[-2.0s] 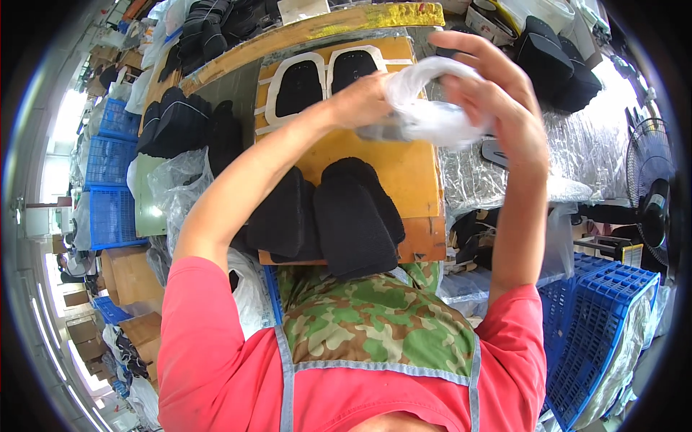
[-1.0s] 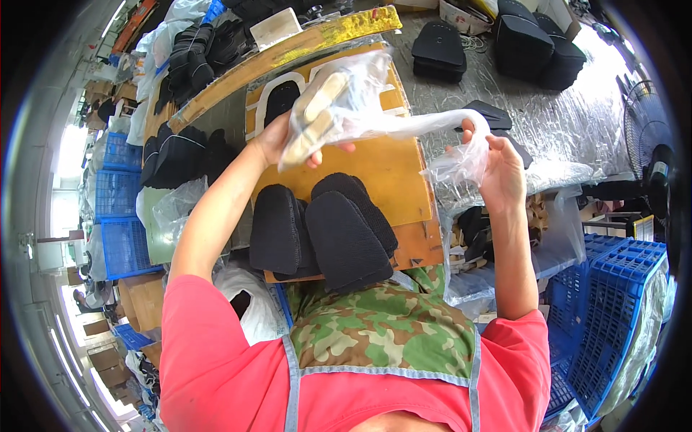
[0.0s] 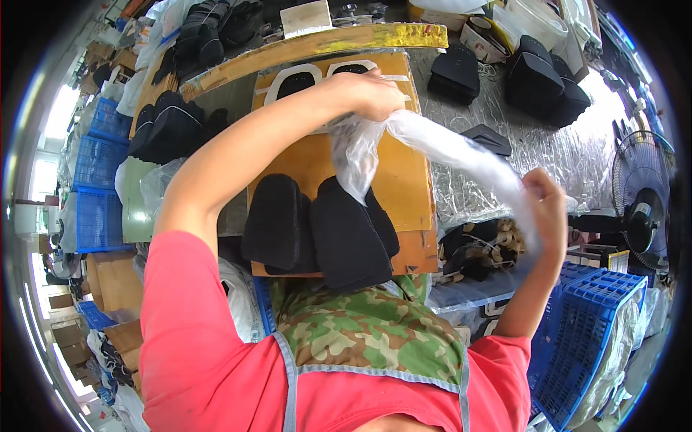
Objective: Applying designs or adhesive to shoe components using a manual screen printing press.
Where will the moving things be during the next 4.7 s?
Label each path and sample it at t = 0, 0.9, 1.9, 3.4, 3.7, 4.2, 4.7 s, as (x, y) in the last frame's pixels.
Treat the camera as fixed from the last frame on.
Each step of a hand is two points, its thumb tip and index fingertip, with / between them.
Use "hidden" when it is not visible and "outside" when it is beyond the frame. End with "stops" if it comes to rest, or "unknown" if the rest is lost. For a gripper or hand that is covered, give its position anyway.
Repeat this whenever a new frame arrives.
clear plastic bag: (405, 130) (374, 137) (374, 137) (374, 137) (374, 137) (432, 134) (516, 100)
wooden printing screen frame: (311, 43) (321, 75) (312, 92) (320, 74) (330, 47) (323, 42) (323, 42)
wooden squeegee: (306, 18) (306, 18) (278, 77) (335, 20) stops
left hand: (388, 114)/(397, 116) (226, 131)/(230, 108) (246, 157)/(254, 134) (223, 127)/(224, 97) (204, 97)/(199, 66) (398, 133)/(415, 114) (502, 64)/(506, 61)
right hand: (524, 188)/(526, 184) (456, 27)/(457, 33) (304, 72)/(297, 67) outside (511, 8)/outside (492, 137)/(484, 131) (468, 93)/(447, 82)

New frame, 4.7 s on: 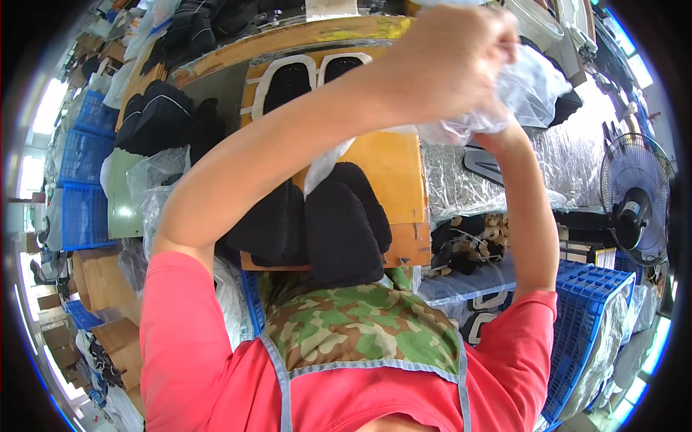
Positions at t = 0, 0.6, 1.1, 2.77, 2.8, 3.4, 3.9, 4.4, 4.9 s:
clear plastic bag: (508, 97) (469, 124) (459, 174) (401, 174) (400, 173) (397, 170) (387, 165) (366, 133) (346, 113)
left hand: (497, 64)/(500, 62) (540, 77)/(542, 71) (420, 154)/(442, 138) (345, 91)/(350, 91) (346, 91)/(352, 92) (334, 78)/(343, 82) (299, 84)/(305, 78) (444, 240)/(448, 224) (351, 133)/(391, 110)
right hand: (461, 90)/(440, 79) (443, 102)/(427, 90) (442, 119)/(430, 104) (395, 128)/(392, 109) (394, 128)/(392, 109) (393, 140)/(393, 118) (391, 153)/(392, 127) (388, 166)/(391, 136) (400, 169)/(400, 131)

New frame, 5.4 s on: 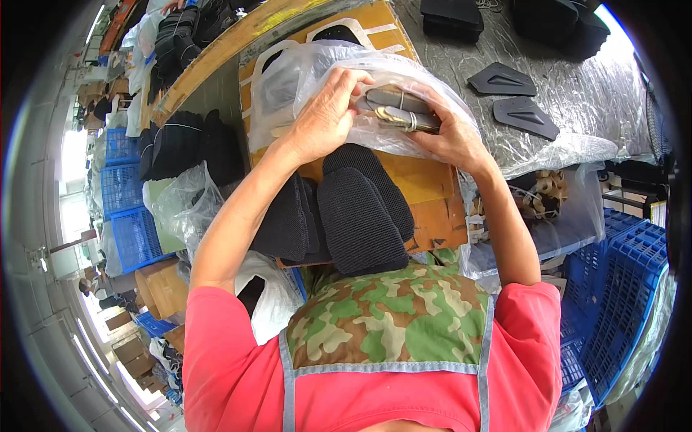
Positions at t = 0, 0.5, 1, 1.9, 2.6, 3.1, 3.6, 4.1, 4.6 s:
clear plastic bag: (346, 92) (346, 88) (347, 92) (342, 86) (345, 92) (339, 87) (337, 80) (341, 84) (341, 84)
thin bundle of strips with black band: hidden hidden hidden hidden hidden hidden (397, 96) (454, 104) (489, 117)
tan bundle of strips: (405, 120) (405, 95) (372, 113) (375, 101) stops
grey bundle of strips: (400, 102) (376, 107) (408, 104) (400, 108) hidden hidden hidden (375, 84) (375, 84)
left hand: (345, 112)/(375, 76) (358, 121)/(379, 88) (351, 119)/(357, 104) (330, 121)/(341, 76) (302, 127)/(320, 62) (306, 128)/(325, 73) (344, 97)/(357, 64) (458, 105)/(463, 109) (493, 120)/(492, 117)
right hand: (411, 131)/(406, 86) (415, 97)/(398, 100) (411, 118)/(407, 91) (420, 107)/(402, 102) (383, 98)/(380, 91) (328, 80)/(319, 72) (414, 115)/(407, 108) (484, 112)/(476, 109) (502, 114)/(512, 97)

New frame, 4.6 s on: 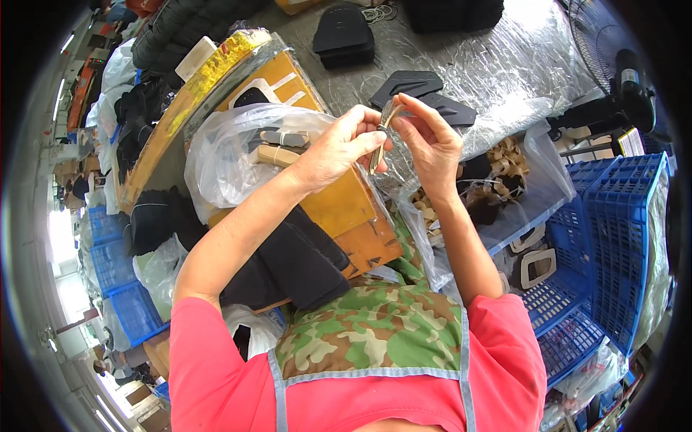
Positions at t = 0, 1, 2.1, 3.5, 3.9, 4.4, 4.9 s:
thin bundle of strips with black band: (383, 132) (389, 156) hidden hidden hidden hidden (385, 126)
flat black shoe piece: (408, 85) (408, 85) (408, 85) (402, 54) (417, 89) (417, 88) (417, 81)
flat black shoe piece: (449, 110) (449, 110) (432, 114) (402, 130) (423, 132) (432, 126) (421, 128)
left hand: (383, 134)/(388, 130) (397, 128)/(411, 132) (385, 95)/(377, 79) (388, 85)/(380, 68) (395, 150)/(395, 124) (395, 137)/(409, 114) (391, 123)/(406, 114)
right hand: (396, 124)/(400, 103) (414, 148)/(417, 143) (447, 125)/(442, 100) (419, 64)/(425, 48) (436, 86)/(427, 67) (454, 109)/(459, 95) (434, 139)/(440, 114)

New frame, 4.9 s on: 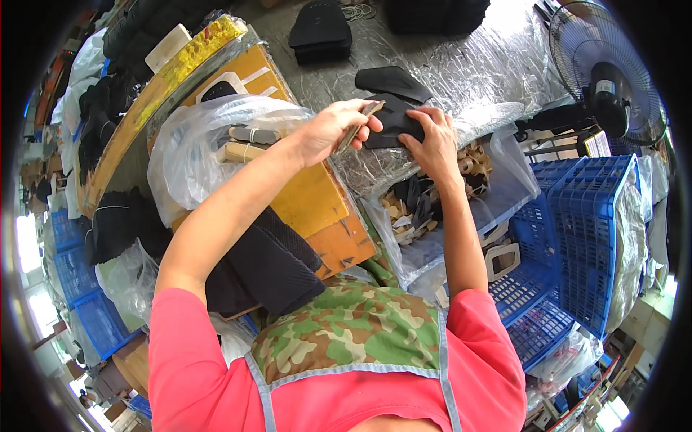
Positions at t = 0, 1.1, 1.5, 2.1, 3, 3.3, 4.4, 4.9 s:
thin bundle of strips with black band: (359, 124) (386, 140) (384, 140) (374, 154) (366, 168) (360, 169) (365, 166) (360, 131)
grey adhesive strip: hidden hidden hidden hidden hidden (379, 161) (378, 183) (400, 152)
left hand: (366, 121)/(380, 113) (377, 159)/(388, 116) (378, 159)/(389, 149) (368, 178)/(383, 134) (367, 157)/(383, 154) (360, 160)/(371, 162) (377, 161)/(379, 165) (377, 151)/(388, 142)
right hand: (405, 138)/(412, 114) (410, 135)/(400, 124) (407, 139)/(409, 126) (382, 165)/(390, 149) (372, 172)/(384, 170) (391, 162)/(402, 165) (392, 168)/(392, 157) (421, 163)/(425, 155)

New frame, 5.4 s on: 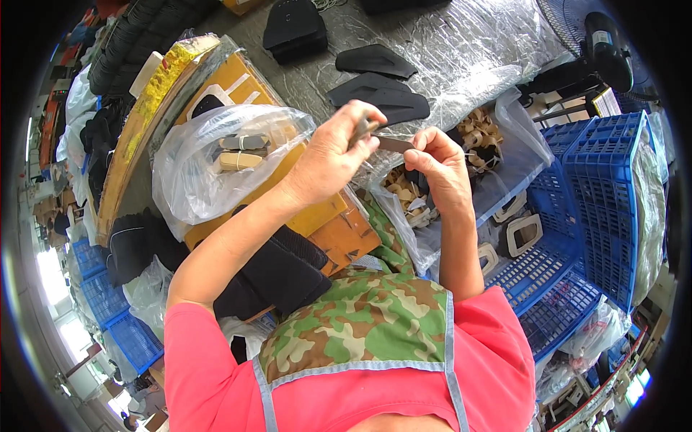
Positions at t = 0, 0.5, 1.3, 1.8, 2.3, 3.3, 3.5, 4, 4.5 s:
thin bundle of strips with black band: (362, 130) (370, 136) (365, 170) (380, 152) (374, 128) (362, 87) (368, 118) (371, 95) (380, 92)
flat black shoe piece: (360, 87) (360, 87) (360, 87) (360, 87) (360, 87) (374, 74) (360, 75) stops
grey adhesive strip: (394, 145) (392, 141) (383, 183) (405, 172) (426, 136) (411, 99) (406, 105) (397, 117) (398, 117)
left hand: (375, 142)/(374, 135) (385, 161)/(388, 147) (369, 183)/(361, 173) (382, 156)/(375, 143) (358, 140)/(358, 121) (351, 95)/(358, 82) (357, 124)/(363, 110) (375, 108)/(372, 103) (376, 104)/(373, 93)
right hand: (404, 152)/(414, 148) (379, 165)/(397, 164) (464, 186)/(475, 169) (419, 178)/(424, 165) (453, 142)/(452, 138) (440, 105)/(437, 100) (436, 110)/(433, 106) (419, 122)/(421, 114) (420, 124)/(427, 114)

